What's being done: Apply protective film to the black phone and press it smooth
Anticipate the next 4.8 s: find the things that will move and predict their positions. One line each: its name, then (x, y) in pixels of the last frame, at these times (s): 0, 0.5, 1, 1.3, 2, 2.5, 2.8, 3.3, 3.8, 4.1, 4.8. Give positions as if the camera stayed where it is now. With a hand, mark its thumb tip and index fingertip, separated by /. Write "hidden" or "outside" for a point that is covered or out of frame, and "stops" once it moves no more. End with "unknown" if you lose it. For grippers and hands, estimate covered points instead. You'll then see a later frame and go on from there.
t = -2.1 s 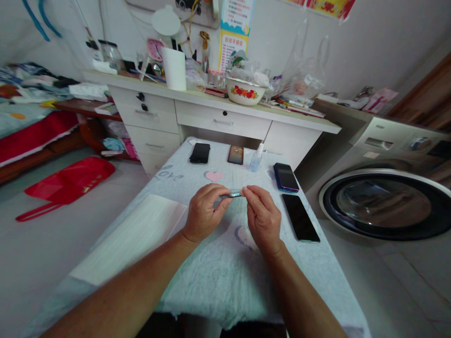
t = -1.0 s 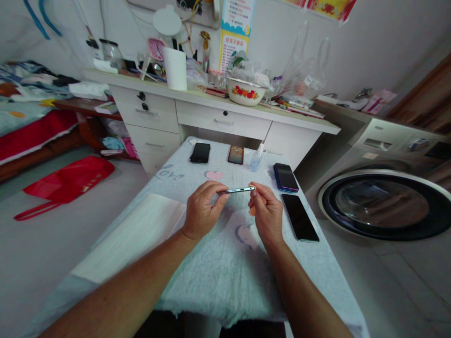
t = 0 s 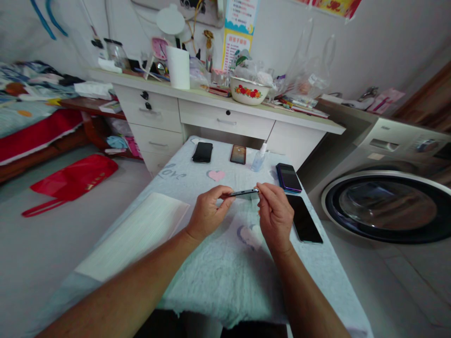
left hand: (231, 198)/(234, 196) (233, 204)/(235, 205) (233, 208)/(237, 210) (233, 209)/(236, 209) (233, 205)/(237, 206) (233, 204)/(235, 206) stops
right hand: (263, 196)/(255, 185) (255, 198)/(244, 190) (248, 200)/(239, 194) (246, 200)/(237, 194) (246, 200)/(237, 196) (242, 202)/(233, 198) (243, 202)/(232, 196) (258, 194)/(250, 189) (245, 201)/(235, 195) (241, 201)/(230, 196) (260, 192)/(251, 187)

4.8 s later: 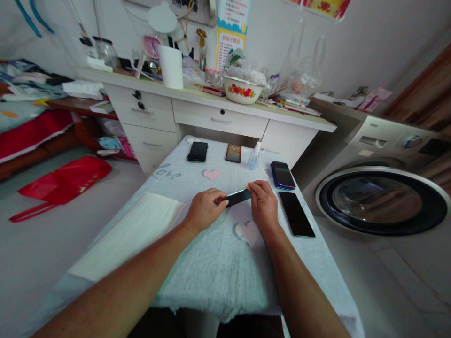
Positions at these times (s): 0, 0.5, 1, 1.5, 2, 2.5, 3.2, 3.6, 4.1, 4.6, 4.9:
light blue iridescent smartphone: (240, 196) (242, 196) (244, 195) (243, 195) (240, 194) (242, 192) (242, 194) (242, 195) (241, 195) (239, 203) (239, 205)
left hand: (225, 202)/(226, 203) (226, 202)/(227, 203) (225, 203)/(227, 203) (222, 202)/(224, 203) (222, 203)/(225, 202) (223, 202)/(224, 204) (222, 202)/(224, 203) (222, 204)/(224, 204) (222, 207)/(228, 207) (229, 219)/(227, 223) (231, 224)/(226, 228)
right hand: (253, 190)/(245, 185) (260, 186)/(253, 182) (266, 184)/(260, 180) (268, 184)/(262, 182) (250, 192)/(241, 187) (232, 201)/(220, 195) (264, 184)/(257, 181) (266, 183)/(264, 182) (262, 184)/(260, 183) (258, 191)/(255, 191) (256, 194)/(252, 195)

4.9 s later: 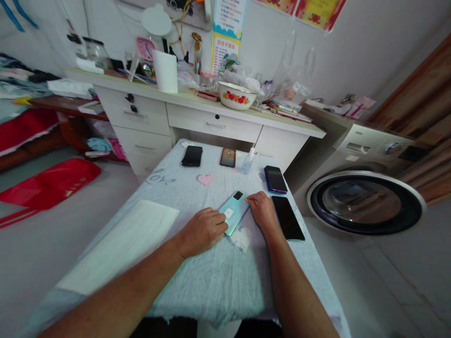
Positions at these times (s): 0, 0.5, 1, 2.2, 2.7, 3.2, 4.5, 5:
left hand: (225, 230)/(220, 234) (225, 232)/(220, 227) (224, 234)/(221, 219) (225, 233)/(225, 225) (226, 234)/(228, 224) (222, 230)/(225, 229) (226, 200)/(232, 193) (222, 198)/(230, 188)
right hand: (249, 199)/(246, 200) (241, 205)/(237, 206) (241, 201)/(237, 201) (238, 206)/(234, 209) (242, 200)/(238, 203) (244, 194)/(241, 198) (239, 193)/(236, 197) (236, 195)/(231, 198)

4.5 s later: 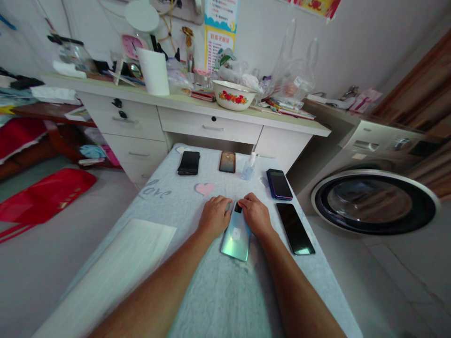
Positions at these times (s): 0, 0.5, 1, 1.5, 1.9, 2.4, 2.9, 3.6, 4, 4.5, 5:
right hand: (241, 203)/(237, 207) (237, 206)/(233, 209) (235, 210)/(230, 214) (240, 202)/(237, 205) (243, 205)/(240, 207) (239, 214)/(232, 216) (237, 207)/(233, 209) (238, 213)/(231, 216) (237, 207)/(231, 210) (243, 203)/(240, 206) (240, 212)/(236, 215)

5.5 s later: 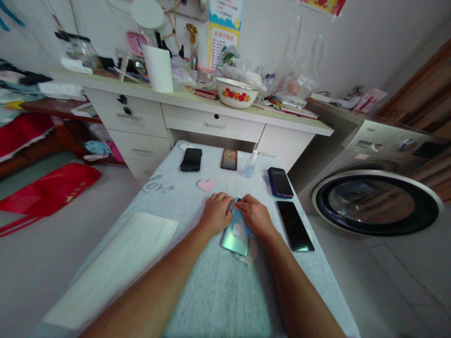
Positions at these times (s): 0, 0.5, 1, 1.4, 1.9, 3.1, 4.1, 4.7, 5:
right hand: (239, 207)/(234, 210) (242, 199)/(239, 202) (254, 203)/(253, 208) (250, 202)/(248, 207) (242, 199)/(238, 200) (249, 201)/(245, 201) (251, 235)/(246, 239) (245, 209)/(244, 216) (244, 206)/(239, 209)

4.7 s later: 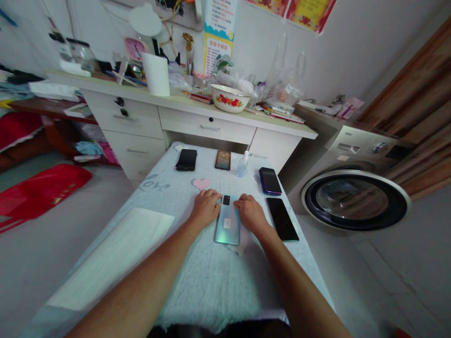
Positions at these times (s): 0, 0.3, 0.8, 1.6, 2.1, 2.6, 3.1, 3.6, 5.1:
right hand: (237, 205)/(236, 211) (236, 202)/(232, 205) (231, 212)/(223, 215) (222, 212)/(217, 217) (224, 205)/(218, 205) (227, 207)/(218, 207) (225, 219)/(217, 225) (223, 217)/(216, 221) (223, 207)/(216, 206)

